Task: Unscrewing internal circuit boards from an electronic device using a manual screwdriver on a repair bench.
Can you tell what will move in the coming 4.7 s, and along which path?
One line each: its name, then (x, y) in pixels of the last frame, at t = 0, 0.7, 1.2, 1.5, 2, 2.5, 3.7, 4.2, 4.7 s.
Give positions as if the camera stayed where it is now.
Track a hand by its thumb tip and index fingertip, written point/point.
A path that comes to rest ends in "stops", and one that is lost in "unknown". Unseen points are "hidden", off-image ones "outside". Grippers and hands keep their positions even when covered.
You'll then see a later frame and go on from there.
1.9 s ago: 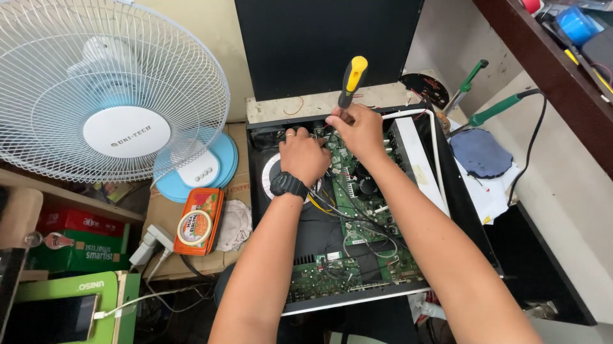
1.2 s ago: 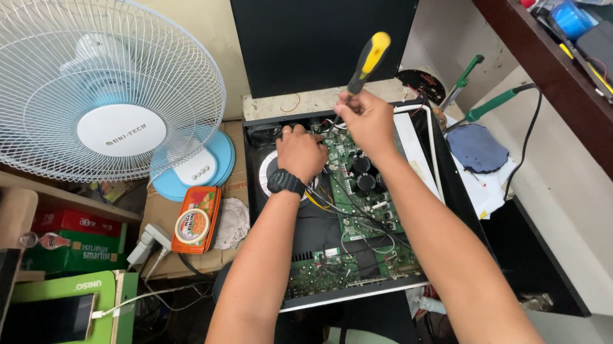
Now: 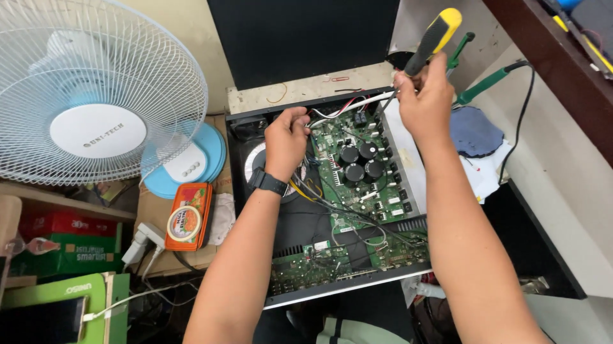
yellow and black screwdriver: (420, 59) (403, 68) (404, 66) (409, 65) (397, 55) (391, 61) (387, 69) stops
left hand: (299, 119)/(306, 111) (306, 132)/(318, 122) (306, 133)/(319, 123) stops
right hand: (402, 75)/(418, 54) (391, 83)/(404, 61) (391, 82)/(407, 59) (391, 72)/(437, 36) (384, 57)/(418, 31) (384, 60)/(394, 23) (370, 90)/(381, 83) (369, 97)/(375, 92) (377, 95)/(380, 88)

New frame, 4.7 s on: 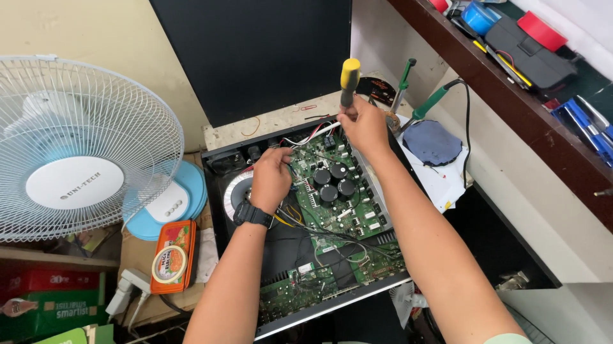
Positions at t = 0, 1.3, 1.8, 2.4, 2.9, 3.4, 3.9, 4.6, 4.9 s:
yellow and black screwdriver: (348, 92) (349, 76) (359, 73) (369, 86) (383, 87) (377, 93) (371, 96) (363, 102) (374, 95)
left hand: (280, 161)/(292, 151) (283, 145)/(295, 141) (298, 151)/(300, 145) (290, 157)/(300, 146) (291, 163)/(300, 147) (303, 158)/(301, 154) (302, 153)/(304, 156) (294, 157)/(303, 153) (291, 161)/(304, 154)
right hand: (341, 117)/(342, 111) (324, 101)/(331, 92) (336, 94)/(343, 84) (358, 106)/(373, 70) (369, 102)/(393, 65) (365, 107)/(420, 59) (359, 110)/(410, 61) (346, 116)/(401, 67) (357, 111)/(404, 61)

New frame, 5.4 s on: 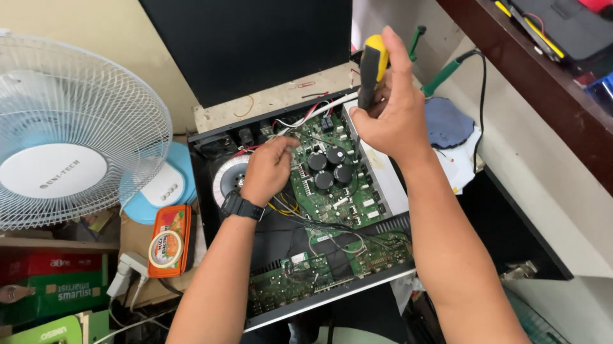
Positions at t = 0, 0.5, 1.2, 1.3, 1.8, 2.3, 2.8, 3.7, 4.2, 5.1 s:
yellow and black screwdriver: (369, 84) (383, 76) (357, 88) (357, 88) (358, 88) (358, 88) (350, 100) (379, 110) (379, 123) (377, 121)
left hand: (285, 151)/(299, 145) (285, 152)/(299, 147) (285, 151)/(298, 148) (284, 152)/(298, 148) (284, 152)/(298, 149) (285, 152)/(298, 148) (284, 152)/(298, 148) (329, 171)/(343, 164) (329, 169)/(338, 168) (328, 169)/(336, 169)
right hand: (358, 108)/(384, 34) (369, 97)/(412, 30) (348, 111)/(366, 47) (348, 111)/(367, 47) (347, 111)/(371, 45) (348, 110)/(370, 44) (349, 127)/(348, 55) (372, 131)/(397, 71) (349, 135)/(389, 94) (395, 108)/(382, 84)

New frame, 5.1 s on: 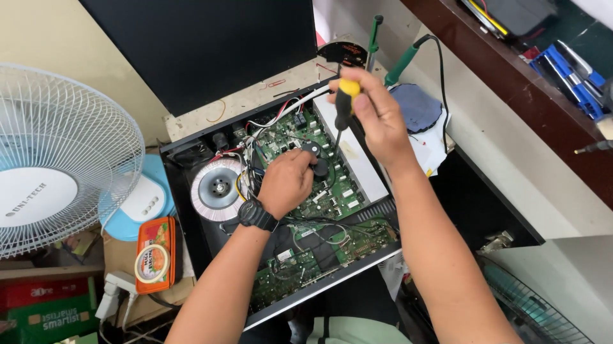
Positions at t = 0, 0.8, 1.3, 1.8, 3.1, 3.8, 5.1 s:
yellow and black screwdriver: (344, 111) (344, 106) (346, 111) (349, 103) (394, 82) (373, 144) (382, 169)
left hand: (305, 163)/(314, 162) (282, 146)/(293, 135) (293, 150)/(305, 144) (294, 150)/(308, 145) (310, 153)/(310, 160) (312, 160)/(317, 160) (362, 204)/(366, 196)
right hand: (359, 96)/(344, 74) (331, 132)/(332, 112) (332, 134)/(334, 122) (337, 128)/(337, 109) (366, 94)/(378, 77) (357, 160)/(365, 134) (368, 182)/(378, 168)

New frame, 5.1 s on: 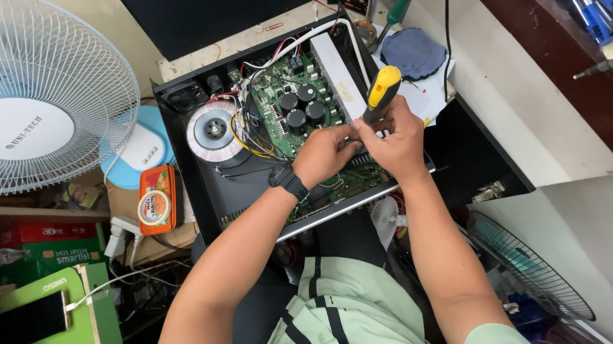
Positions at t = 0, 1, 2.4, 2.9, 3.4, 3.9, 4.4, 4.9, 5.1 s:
yellow and black screwdriver: (376, 103) (375, 113) (377, 107) (383, 113) (400, 93) (423, 83) (355, 101) (318, 126) (311, 134)
left hand: (357, 144)/(360, 137) (362, 144)/(362, 134) (349, 153)/(350, 144) (349, 154)/(350, 145) (356, 153)/(351, 147) (305, 119)/(309, 118) (290, 151)/(297, 152) (282, 169)/(283, 154) (283, 163)/(284, 155)
right hand: (362, 118)/(372, 102) (370, 94)/(369, 87) (359, 131)/(368, 124) (363, 133)/(368, 120) (369, 121)/(375, 103) (379, 105)/(388, 87) (326, 126)/(332, 106) (299, 149)/(299, 130) (295, 150)/(293, 133)

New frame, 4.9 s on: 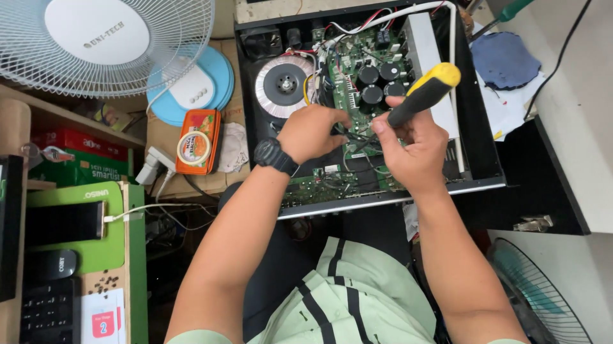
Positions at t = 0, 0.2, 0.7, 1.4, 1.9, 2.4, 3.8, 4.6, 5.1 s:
yellow and black screwdriver: (412, 103) (400, 110) (397, 110) (401, 107) (381, 103) (370, 109) (368, 108) (380, 105) (389, 106)
left hand: (342, 140)/(346, 126) (344, 135)/(347, 127) (339, 133)/(342, 126) (331, 115)/(337, 110) (365, 147)/(353, 150) (366, 152)/(345, 151) (355, 148)/(350, 140) (340, 140)/(344, 138) (340, 140)/(344, 137)
right hand: (381, 122)/(390, 102) (375, 123)/(381, 104) (374, 124)/(378, 104) (371, 126)/(415, 85) (356, 126)/(401, 65) (380, 98)/(369, 80) (354, 134)/(355, 129) (354, 136)/(358, 126) (363, 133)/(362, 124)

